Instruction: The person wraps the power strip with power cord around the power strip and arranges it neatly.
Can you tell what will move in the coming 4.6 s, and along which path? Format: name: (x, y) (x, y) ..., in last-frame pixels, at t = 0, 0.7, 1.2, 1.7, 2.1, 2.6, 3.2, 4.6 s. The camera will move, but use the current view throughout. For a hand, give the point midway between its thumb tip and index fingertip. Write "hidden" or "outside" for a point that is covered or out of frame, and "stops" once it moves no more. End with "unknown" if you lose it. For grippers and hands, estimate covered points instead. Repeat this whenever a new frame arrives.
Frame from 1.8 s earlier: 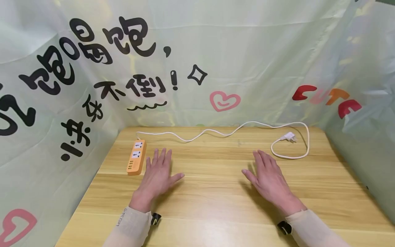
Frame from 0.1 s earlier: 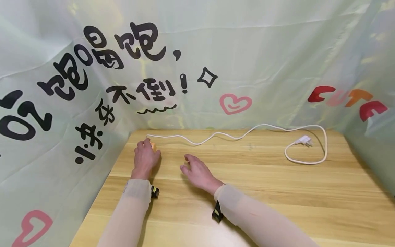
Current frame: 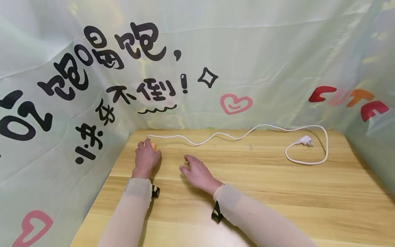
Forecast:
orange power strip with white cord: (151, 151) (153, 152) (164, 160) (181, 163) (191, 173) (199, 173) (197, 176) (216, 203)
left hand: (155, 145) (153, 146) (167, 144) (181, 142) (194, 150) (210, 163) (205, 173) (225, 203)
right hand: (185, 161) (185, 161) (188, 153) (194, 157) (223, 141) (254, 134) (261, 139) (224, 177)

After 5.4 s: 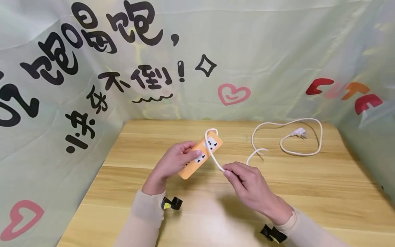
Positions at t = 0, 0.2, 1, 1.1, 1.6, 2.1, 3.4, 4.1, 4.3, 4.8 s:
orange power strip with white cord: (201, 156) (199, 152) (197, 166) (198, 172) (203, 187) (205, 175) (196, 147) (193, 148) stops
left hand: (206, 153) (203, 149) (202, 166) (203, 171) (211, 188) (210, 180) (201, 153) (198, 150) (198, 151) (197, 153)
right hand: (227, 174) (229, 176) (226, 177) (227, 176) (228, 170) (228, 156) (219, 161) (218, 163) (221, 163) (218, 166)

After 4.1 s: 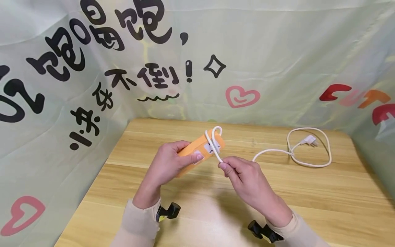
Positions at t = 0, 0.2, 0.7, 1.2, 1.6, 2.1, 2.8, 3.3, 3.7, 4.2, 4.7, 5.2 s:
orange power strip with white cord: (199, 152) (199, 154) (199, 155) (199, 167) (202, 182) (209, 198) (209, 191) (206, 179) (203, 165) (201, 154) stops
left hand: (204, 154) (203, 155) (202, 157) (202, 171) (205, 185) (209, 203) (207, 197) (208, 185) (206, 171) (205, 160) (204, 155) (207, 156)
right hand: (224, 169) (228, 170) (224, 172) (226, 178) (233, 180) (236, 173) (232, 170) (229, 167) (226, 166) (227, 167) (229, 171) (228, 172)

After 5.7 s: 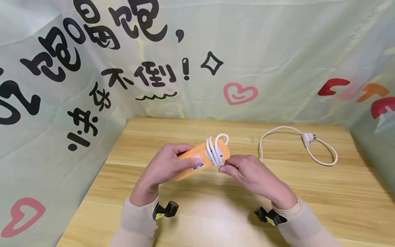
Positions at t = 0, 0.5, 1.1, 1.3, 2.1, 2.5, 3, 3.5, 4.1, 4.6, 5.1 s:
orange power strip with white cord: (201, 158) (201, 166) (214, 192) (214, 194) (210, 182) (204, 160) (199, 153) (198, 153) (201, 161) (201, 169) (207, 188)
left hand: (204, 160) (204, 171) (214, 195) (213, 198) (211, 187) (206, 167) (202, 157) (201, 154) (203, 163) (203, 173) (208, 193)
right hand: (226, 172) (233, 172) (239, 172) (243, 170) (235, 170) (226, 166) (224, 171) (225, 172) (223, 173) (231, 174) (237, 174)

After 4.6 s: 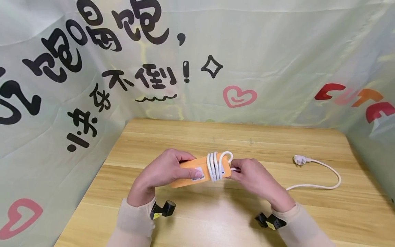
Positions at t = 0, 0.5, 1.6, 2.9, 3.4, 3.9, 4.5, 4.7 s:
orange power strip with white cord: (201, 170) (207, 190) (209, 182) (205, 161) stops
left hand: (203, 175) (208, 195) (209, 188) (207, 167) (207, 162) stops
right hand: (231, 176) (236, 175) (227, 173) (223, 175) (223, 172) (228, 174) (223, 172) (224, 172)

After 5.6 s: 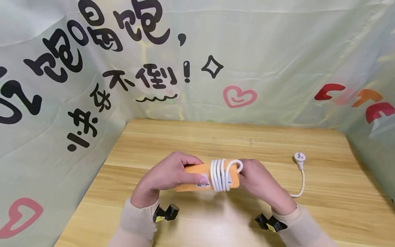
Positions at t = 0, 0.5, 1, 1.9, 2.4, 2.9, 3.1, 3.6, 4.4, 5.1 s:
orange power strip with white cord: (207, 176) (211, 191) (213, 196) (214, 181) (210, 163) (210, 157) (210, 155) (210, 157) (212, 175) (214, 194)
left hand: (210, 180) (214, 195) (214, 200) (215, 186) (214, 168) (213, 161) (213, 158) (213, 157) (214, 179) (215, 197)
right hand: (235, 174) (234, 175) (234, 176) (231, 169) (228, 165) (226, 170) (226, 169) (228, 172) (240, 172) (235, 176)

